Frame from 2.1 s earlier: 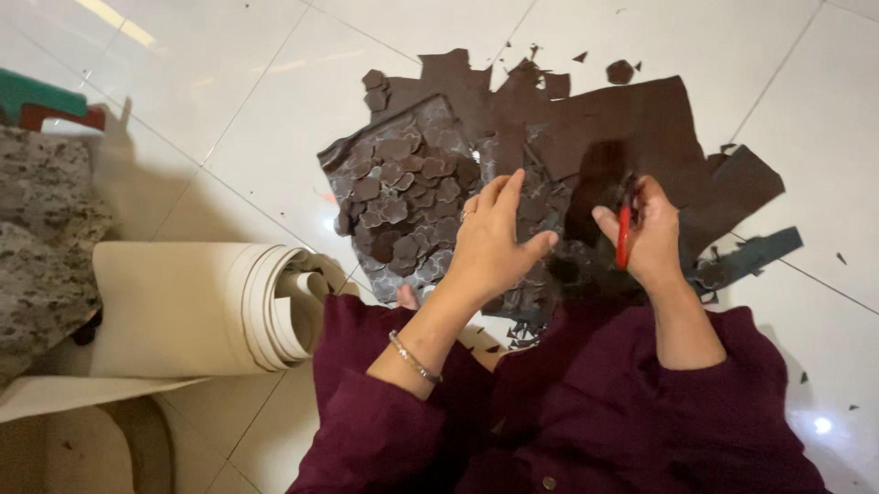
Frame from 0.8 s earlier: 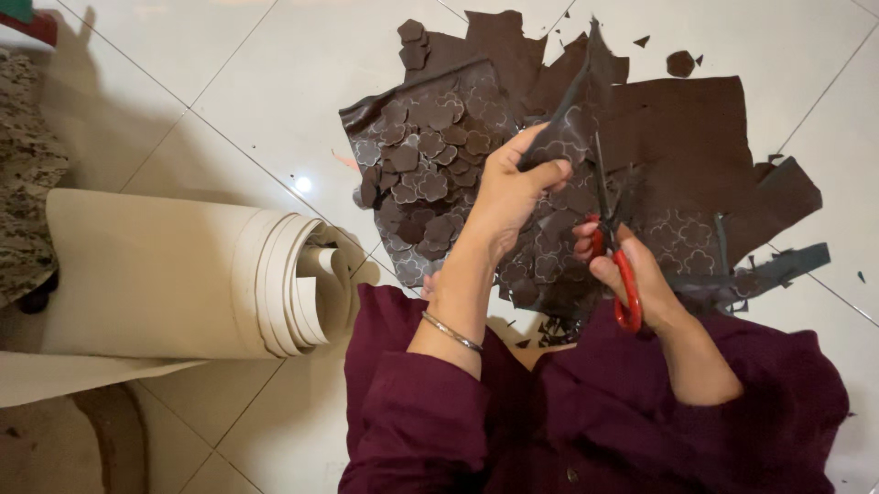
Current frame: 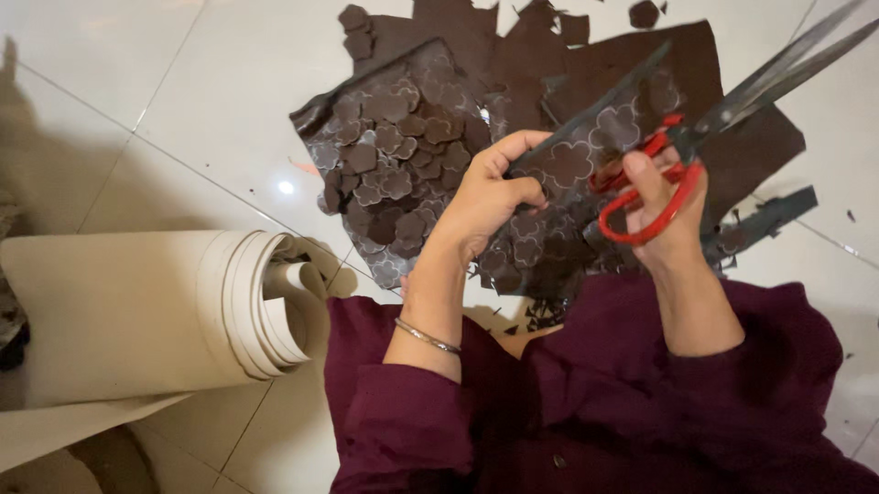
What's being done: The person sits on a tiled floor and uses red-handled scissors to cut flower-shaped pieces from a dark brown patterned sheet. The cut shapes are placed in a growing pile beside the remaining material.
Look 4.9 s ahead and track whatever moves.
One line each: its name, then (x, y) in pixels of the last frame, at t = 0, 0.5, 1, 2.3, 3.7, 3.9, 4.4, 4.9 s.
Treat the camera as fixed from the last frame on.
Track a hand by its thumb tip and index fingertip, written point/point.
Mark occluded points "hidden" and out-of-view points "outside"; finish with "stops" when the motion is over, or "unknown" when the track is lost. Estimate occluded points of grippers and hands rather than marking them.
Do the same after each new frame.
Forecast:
red-handled scissors: (691, 134) (643, 152) (665, 144) (713, 131) (575, 198) (576, 198) (583, 196) (587, 196)
brown strip with flower outlines: (600, 134) (584, 182) (570, 156) (601, 155) hidden hidden hidden hidden
left hand: (541, 196)/(560, 149) (570, 189)/(567, 184) (541, 165)/(539, 168) (537, 194)/(553, 153) (557, 160)/(516, 88) stops
right hand: (633, 161)/(634, 149) (607, 187)/(616, 164) (626, 165)/(639, 150) (661, 150)/(676, 138) (613, 239)/(550, 224) (614, 237)/(554, 226) (615, 233)/(570, 228) (623, 230)/(583, 232)

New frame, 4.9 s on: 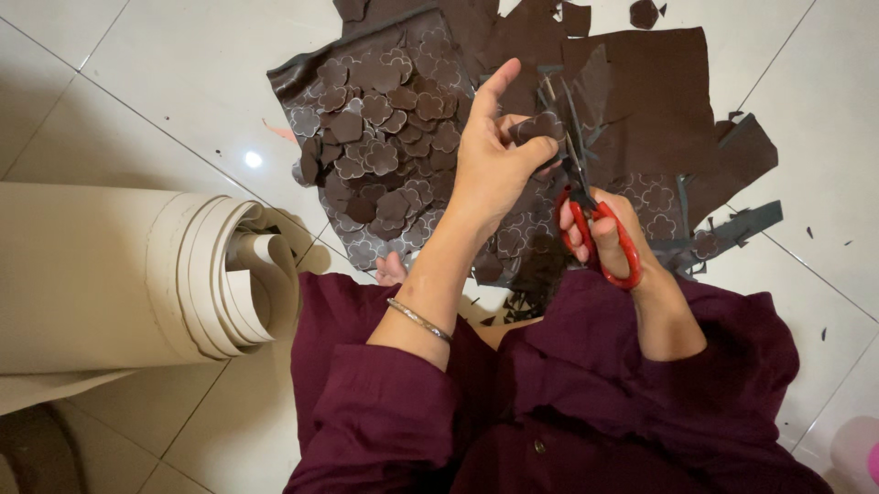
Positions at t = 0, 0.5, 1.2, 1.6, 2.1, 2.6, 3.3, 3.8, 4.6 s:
red-handled scissors: (580, 189) (584, 188) (580, 187) (579, 187) (580, 182) (581, 182) (592, 184) (621, 154) (570, 179)
brown flower-shaped piece: (538, 132) (537, 129) (526, 121) (551, 134) (552, 133) (555, 136) (538, 135) (575, 162) (538, 131)
left hand: (551, 145)/(514, 64) (543, 143)/(509, 65) (535, 132)/(527, 107) (554, 153)/(545, 115) (557, 152)/(550, 109) (562, 152)/(558, 108) (540, 151)/(546, 116) (562, 163)/(552, 146) (538, 134)/(532, 113)
right hand: (615, 226)/(569, 226) (615, 222)/(580, 230) (614, 222)/(561, 223) (608, 226)/(546, 212) (614, 225)/(558, 223) (612, 223)/(564, 223) (621, 211)/(590, 228) (579, 190)/(580, 184) (563, 207)/(546, 191)

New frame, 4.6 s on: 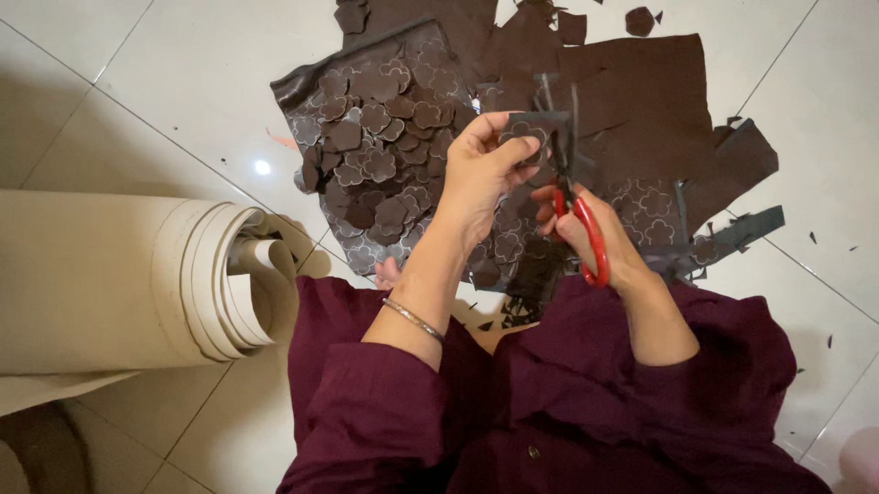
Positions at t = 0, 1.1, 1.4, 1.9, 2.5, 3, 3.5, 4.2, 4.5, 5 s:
left hand: (531, 141)/(526, 120) (544, 150)/(526, 102) (541, 148)/(524, 98) (543, 153)/(527, 104) (544, 152)/(527, 100) (531, 147)/(514, 89) stops
right hand: (557, 213)/(542, 197) (604, 224)/(561, 225) (609, 222)/(570, 230) (604, 224)/(549, 224) (604, 220)/(558, 227) (617, 218)/(576, 232) (607, 227)/(554, 229) (606, 229)/(550, 229) (610, 225)/(566, 236) (605, 222)/(569, 237)

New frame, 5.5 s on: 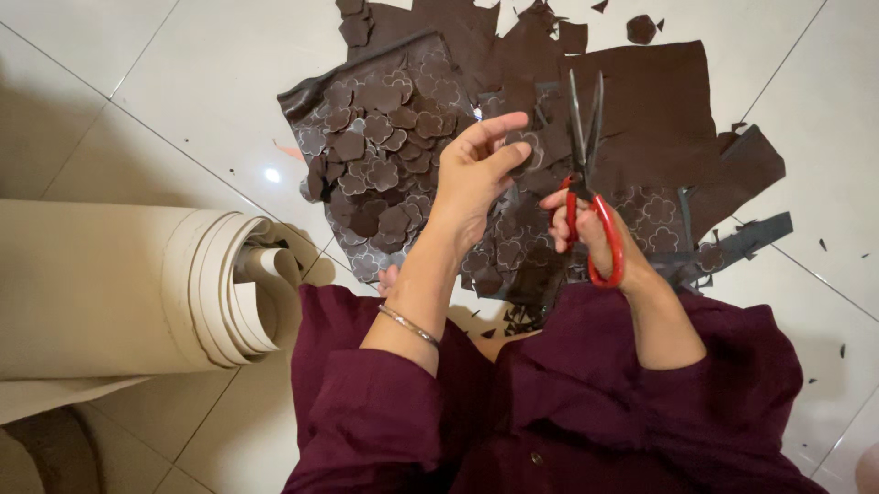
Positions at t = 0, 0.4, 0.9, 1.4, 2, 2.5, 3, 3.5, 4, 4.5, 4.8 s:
red-handled scissors: (580, 181) (555, 198) (557, 194) (562, 196) (562, 197) (564, 198) (583, 181) (615, 162) (610, 165) (605, 164) (623, 160)
brown strip with flower outlines: hidden hidden hidden hidden hidden hidden (543, 146) (543, 146) (541, 162) (553, 193) (581, 166)
brown flower-shaped piece: (523, 150) (528, 138) (538, 142) (541, 142) (544, 145) (543, 144) (502, 145) hidden hidden hidden hidden
left hand: (524, 150)/(521, 121) (523, 145)/(510, 130) (534, 147)/(523, 136) (537, 148)/(524, 136) (541, 150)/(526, 137) (539, 148)/(523, 138) (492, 141)/(485, 124) (488, 182)/(495, 136) (516, 201)/(513, 180) (530, 185)/(540, 132) (539, 212)/(581, 178)
right hand: (586, 211)/(548, 208) (554, 235)/(524, 214) (569, 231)/(528, 216) (585, 232)/(530, 217) (585, 228)/(533, 220) (592, 228)/(548, 236) (602, 194)/(559, 220) (633, 178)/(581, 202) (598, 172)/(580, 198) (596, 176)/(570, 191) (584, 193)/(573, 195)

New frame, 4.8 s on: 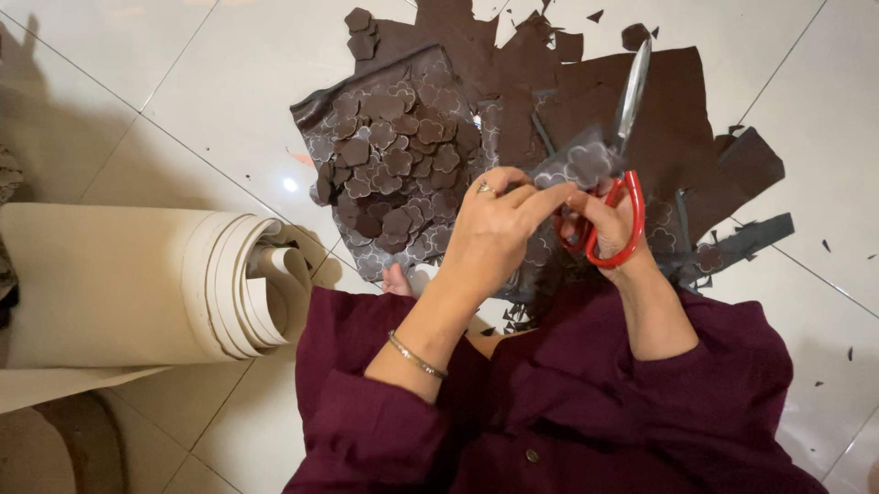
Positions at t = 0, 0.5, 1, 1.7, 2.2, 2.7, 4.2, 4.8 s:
red-handled scissors: (615, 162) (633, 159) (637, 166) (538, 206) (544, 206) (544, 207) (562, 194) (560, 202)
brown strip with flower outlines: (570, 167) (570, 179) (565, 151) (539, 131) (542, 137) (549, 136) (557, 139) (576, 132)
left hand: (530, 212)/(566, 178) (532, 207)/(526, 179) (531, 175)/(527, 161) (517, 157)/(513, 122) (530, 165)/(511, 119) (534, 166)/(511, 120) unknown
right hand: (578, 194)/(569, 197) (582, 189)/(577, 189) (593, 186)/(579, 187) (538, 242)/(514, 223) (552, 241)/(513, 223) (561, 239)/(517, 229) (589, 206)/(539, 228) (555, 227)/(539, 219)

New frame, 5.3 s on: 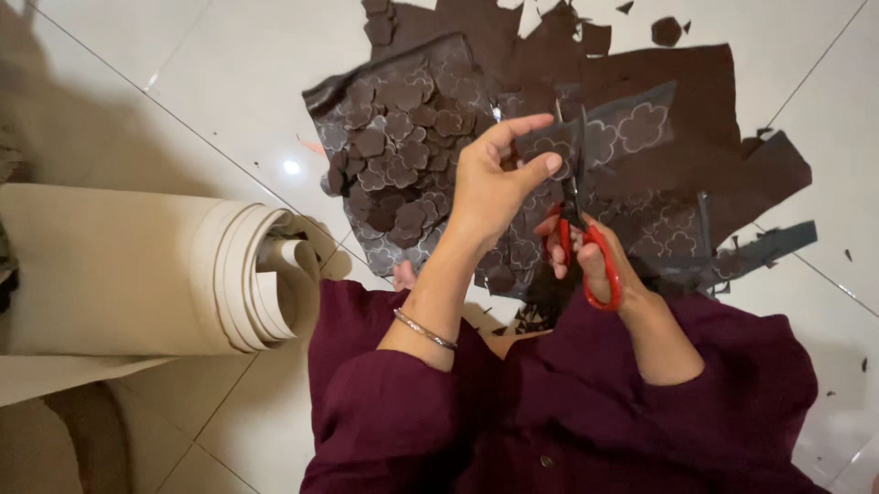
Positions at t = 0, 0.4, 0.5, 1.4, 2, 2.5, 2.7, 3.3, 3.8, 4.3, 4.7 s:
red-handled scissors: (573, 211) (579, 214) (579, 214) (579, 212) (594, 202) (580, 209) stops
left hand: (558, 161)/(551, 119) (561, 161)/(549, 115) (562, 161)/(548, 115) (557, 161)/(545, 117) (551, 161)/(543, 132) (561, 172)/(534, 106) (563, 176)/(526, 99) (560, 176)/(507, 95) (559, 177)/(510, 94) stops
right hand: (594, 251)/(543, 234) (609, 251)/(552, 241) (609, 252)/(555, 244) (614, 246)/(570, 252) (618, 230)/(564, 235) (598, 250)/(550, 225) (602, 250)/(551, 226) (611, 246)/(570, 247) (616, 253)/(561, 242) stops

